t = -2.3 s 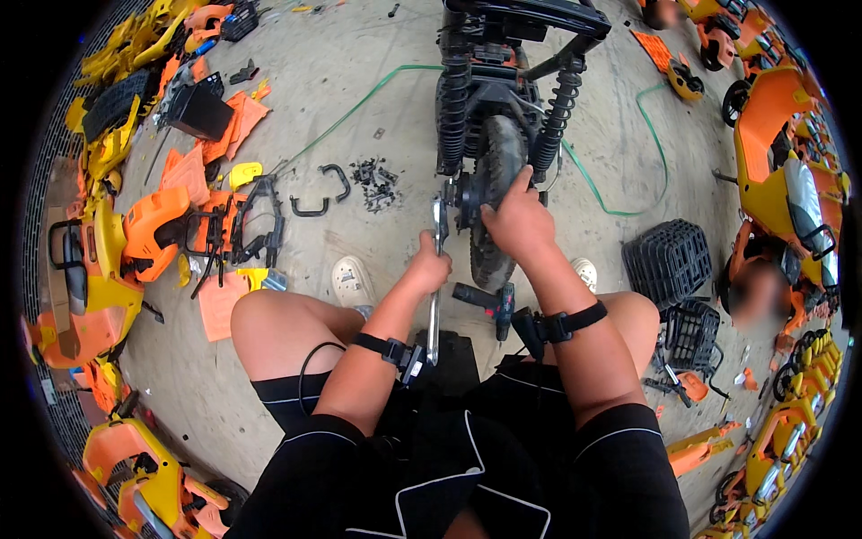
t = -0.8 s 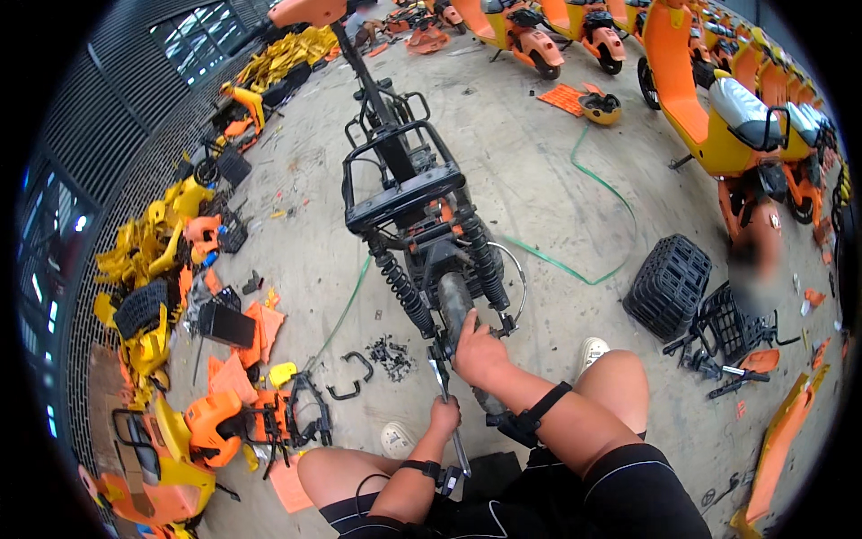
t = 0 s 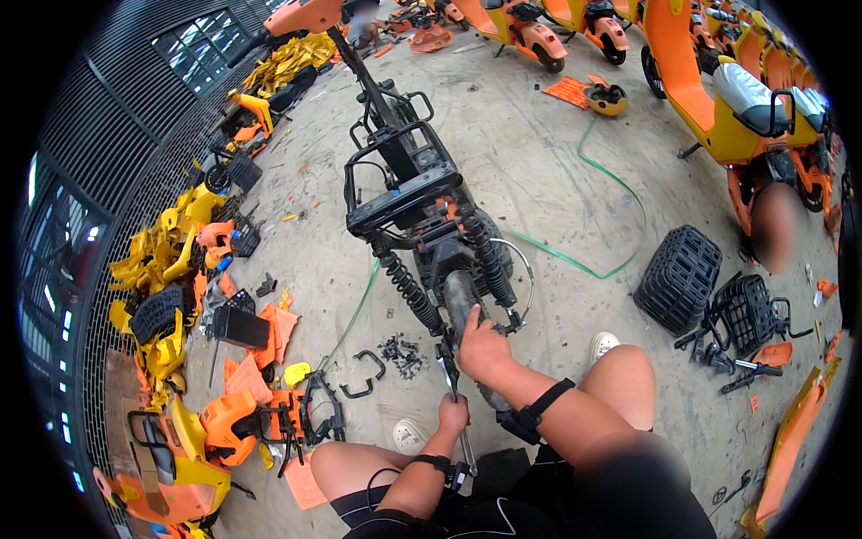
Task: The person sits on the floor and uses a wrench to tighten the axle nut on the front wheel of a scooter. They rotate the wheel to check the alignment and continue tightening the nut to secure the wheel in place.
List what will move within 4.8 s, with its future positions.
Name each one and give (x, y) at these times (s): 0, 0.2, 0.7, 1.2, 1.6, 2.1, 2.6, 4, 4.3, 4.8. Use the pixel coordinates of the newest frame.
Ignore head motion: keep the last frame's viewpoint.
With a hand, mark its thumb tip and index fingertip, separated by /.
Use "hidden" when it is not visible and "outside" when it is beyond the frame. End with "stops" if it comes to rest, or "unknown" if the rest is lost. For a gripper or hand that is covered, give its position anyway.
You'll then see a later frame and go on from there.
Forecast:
right hand: (462, 354)/(483, 306) (461, 356)/(482, 307) (466, 373)/(477, 323) (471, 375)/(480, 327) (472, 376)/(478, 328) (475, 371)/(478, 328) stops

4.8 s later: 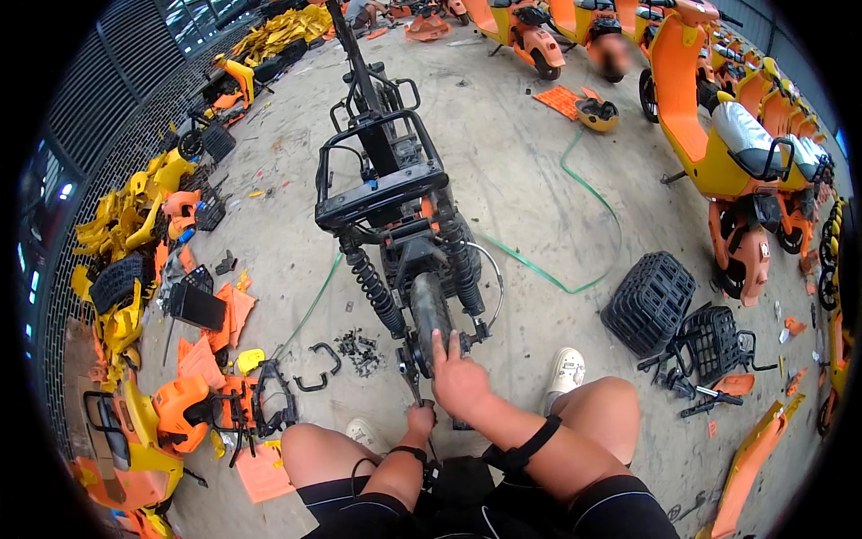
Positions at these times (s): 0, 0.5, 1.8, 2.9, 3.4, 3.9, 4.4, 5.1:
silver adjustable wrench: (420, 408) (423, 408) (421, 404) (404, 402) (397, 419) (395, 417) (413, 420) (400, 418)
left hand: (430, 402)/(430, 408) (429, 399)/(430, 407) (427, 397)/(428, 404) (406, 389)/(408, 395) (405, 400)/(407, 405) (408, 399)/(412, 402) (420, 401)/(424, 406) (411, 420)/(407, 423)
right hand: (445, 381)/(444, 333) (430, 383)/(464, 334) (429, 367)/(458, 328) (431, 360)/(457, 328) (431, 356)/(456, 324) (428, 358)/(453, 328) (430, 360)/(455, 333) (420, 358)/(451, 327)

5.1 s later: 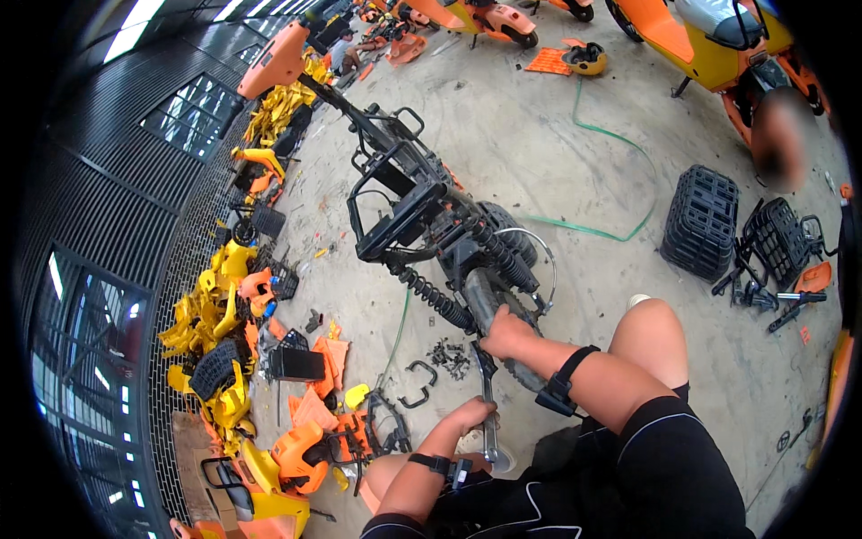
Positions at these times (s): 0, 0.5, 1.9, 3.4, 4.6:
left hand: (498, 404)/(497, 408) (499, 405)/(500, 412) (499, 397)/(498, 393) stops
right hand: (487, 344)/(509, 309) (496, 356)/(505, 304) (495, 364)/(508, 310) (494, 355)/(516, 327) (496, 351)/(518, 330)

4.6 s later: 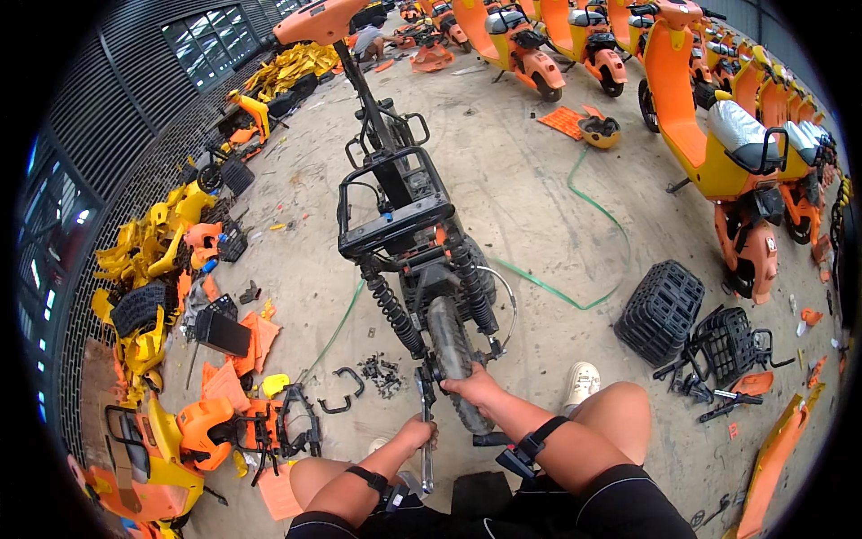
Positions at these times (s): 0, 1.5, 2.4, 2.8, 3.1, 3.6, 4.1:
left hand: (435, 426)/(436, 423) (432, 423)/(433, 426) (429, 439)/(418, 441) (427, 439)/(422, 446) stops
right hand: (442, 383)/(465, 367) (439, 373)/(467, 363) (434, 375)/(460, 365) (435, 370)/(459, 361) (432, 363)/(455, 358) stops

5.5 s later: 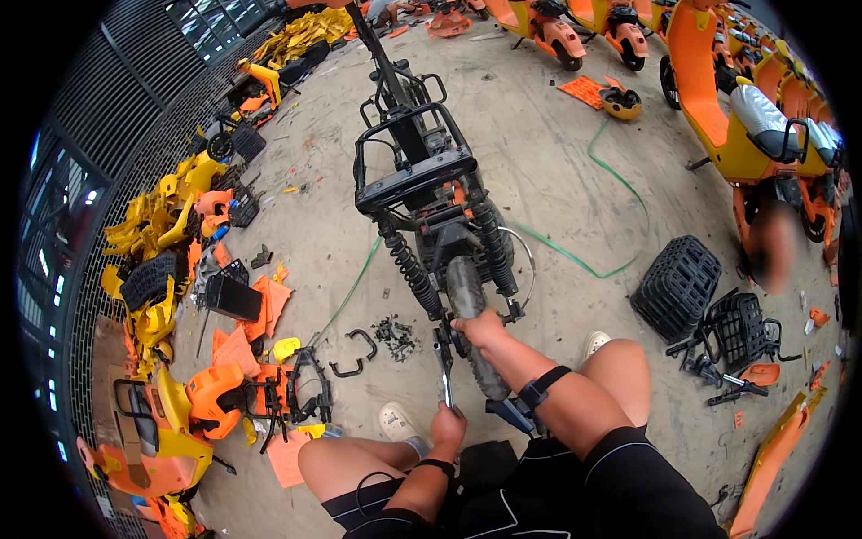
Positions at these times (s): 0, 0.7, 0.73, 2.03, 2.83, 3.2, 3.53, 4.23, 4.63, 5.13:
silver adjustable wrench: (447, 388) (454, 389) (452, 389) (370, 359) (473, 314) (508, 334) (558, 341) (514, 373) stops
stripped black scooter frame with wheel: (442, 222) (445, 227) (444, 228) (447, 219) (442, 220) (442, 220) (448, 226) (458, 212) stops
left hand: (456, 408)/(447, 410) (462, 405)/(454, 408) (462, 405)/(454, 408) (380, 354)/(382, 355) (488, 353)/(461, 329) (518, 365)/(496, 332) (495, 320)/(479, 299) (478, 317)/(461, 291) stops
right hand: (452, 323)/(475, 317) (456, 320)/(469, 319) (456, 320)/(468, 319) (446, 292)/(470, 270) (462, 324)/(459, 324) (495, 312)/(500, 315) (549, 312)/(547, 319) (508, 372)/(508, 373) stops

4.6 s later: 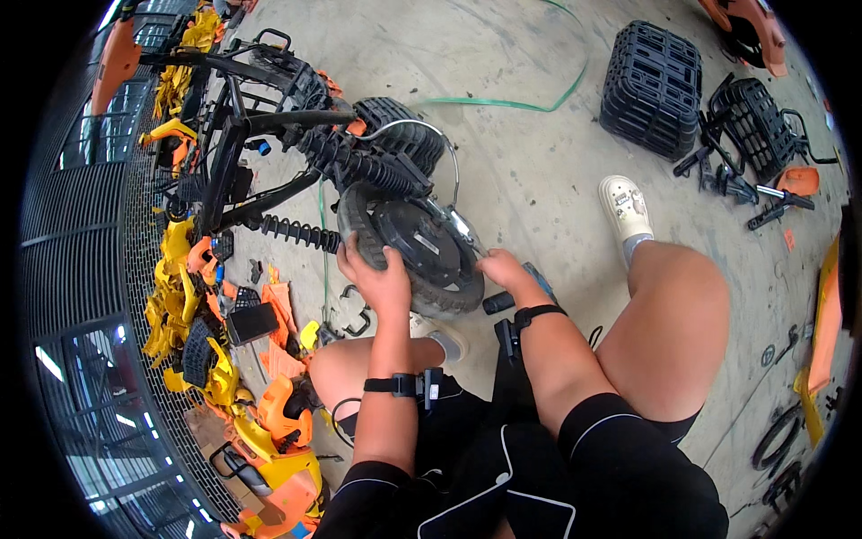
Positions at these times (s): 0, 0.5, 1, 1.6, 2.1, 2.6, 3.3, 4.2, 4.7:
silver adjustable wrench: (488, 260) (485, 261) (489, 263) (490, 243) (491, 245) (485, 245) (501, 261) (500, 246) (502, 234)
right hand: (478, 263)/(486, 263) (473, 264)/(485, 266) (473, 264)/(483, 272) (477, 248)/(486, 253) (486, 251)/(489, 247) (470, 247)/(481, 251) (485, 258)/(497, 261) (486, 242)/(494, 241) (495, 234)/(495, 228)

